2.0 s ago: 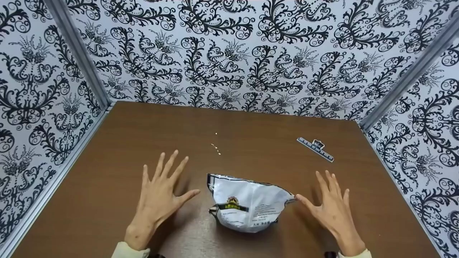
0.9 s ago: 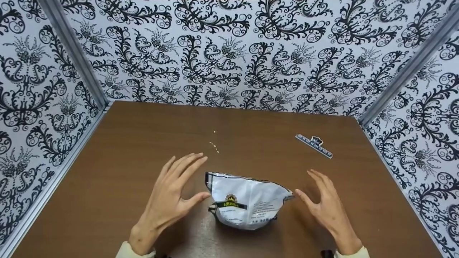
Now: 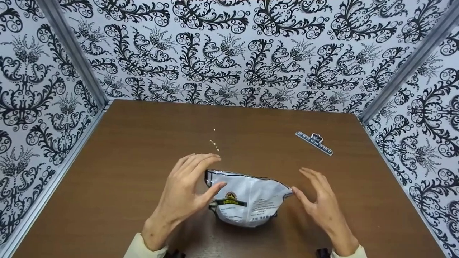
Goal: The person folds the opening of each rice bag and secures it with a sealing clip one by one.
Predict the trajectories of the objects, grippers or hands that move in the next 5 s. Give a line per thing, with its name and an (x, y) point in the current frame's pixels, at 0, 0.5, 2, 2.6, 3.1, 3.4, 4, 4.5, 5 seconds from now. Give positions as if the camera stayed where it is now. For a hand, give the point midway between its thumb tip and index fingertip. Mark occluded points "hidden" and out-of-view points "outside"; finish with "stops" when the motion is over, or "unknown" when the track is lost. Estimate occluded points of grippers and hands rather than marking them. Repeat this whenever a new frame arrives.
left hand: (224, 173) (233, 173) (264, 180) (274, 181) (280, 183) (280, 183) (274, 180) (271, 181) (280, 185)
right hand: (298, 182) (294, 186) (290, 194) (288, 195) (286, 197) (288, 199) (289, 199) (289, 200) (285, 200)

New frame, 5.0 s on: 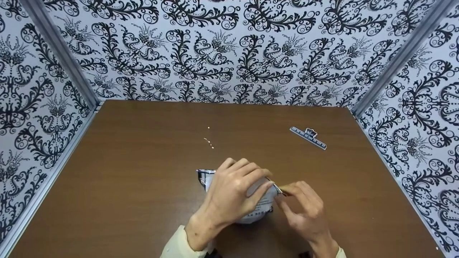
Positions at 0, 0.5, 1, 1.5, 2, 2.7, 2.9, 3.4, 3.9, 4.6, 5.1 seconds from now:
right hand: (279, 195) (283, 186) (274, 186) (272, 187) stops

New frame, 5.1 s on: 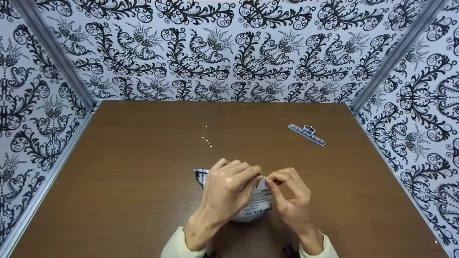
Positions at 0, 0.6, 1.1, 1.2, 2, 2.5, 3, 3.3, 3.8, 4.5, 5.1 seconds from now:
right hand: (268, 183) (270, 183) (272, 184) (272, 184) (274, 187) (274, 188) (274, 188) (276, 190) (276, 190) (280, 193) (279, 193)

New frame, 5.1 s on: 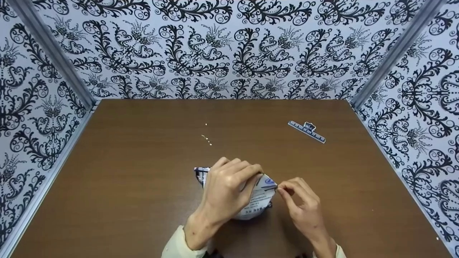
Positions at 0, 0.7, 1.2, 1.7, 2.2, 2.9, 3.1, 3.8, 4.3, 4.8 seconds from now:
right hand: (279, 191) (290, 176) (303, 159) (304, 153) (307, 149) (314, 143) (317, 142) (321, 137) (317, 135) (314, 133)

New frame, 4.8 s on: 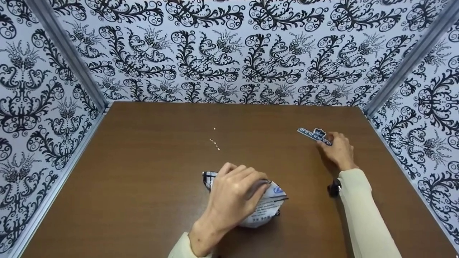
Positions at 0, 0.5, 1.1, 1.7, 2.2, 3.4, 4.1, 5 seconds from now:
black and white piano-key sealing clip: (316, 136) (316, 138) (316, 142) (318, 143) (319, 146) (317, 142) (312, 155) (312, 166)
right hand: (325, 140) (323, 138) (323, 143) (325, 142) (323, 143) (322, 144) (318, 158) (318, 168)

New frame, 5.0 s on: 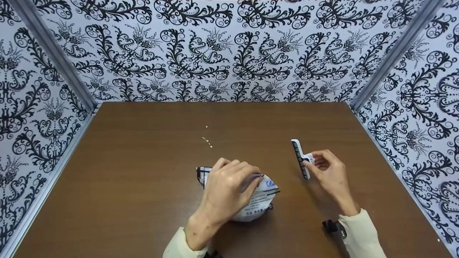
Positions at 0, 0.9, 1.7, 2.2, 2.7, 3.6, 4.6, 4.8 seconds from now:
black and white piano-key sealing clip: (302, 159) (297, 173) (294, 178) (291, 184) (291, 187) (292, 200) (288, 198) (288, 198)
right hand: (308, 161) (303, 177) (301, 183) (297, 188) (299, 192) (305, 207) (300, 205) (299, 204)

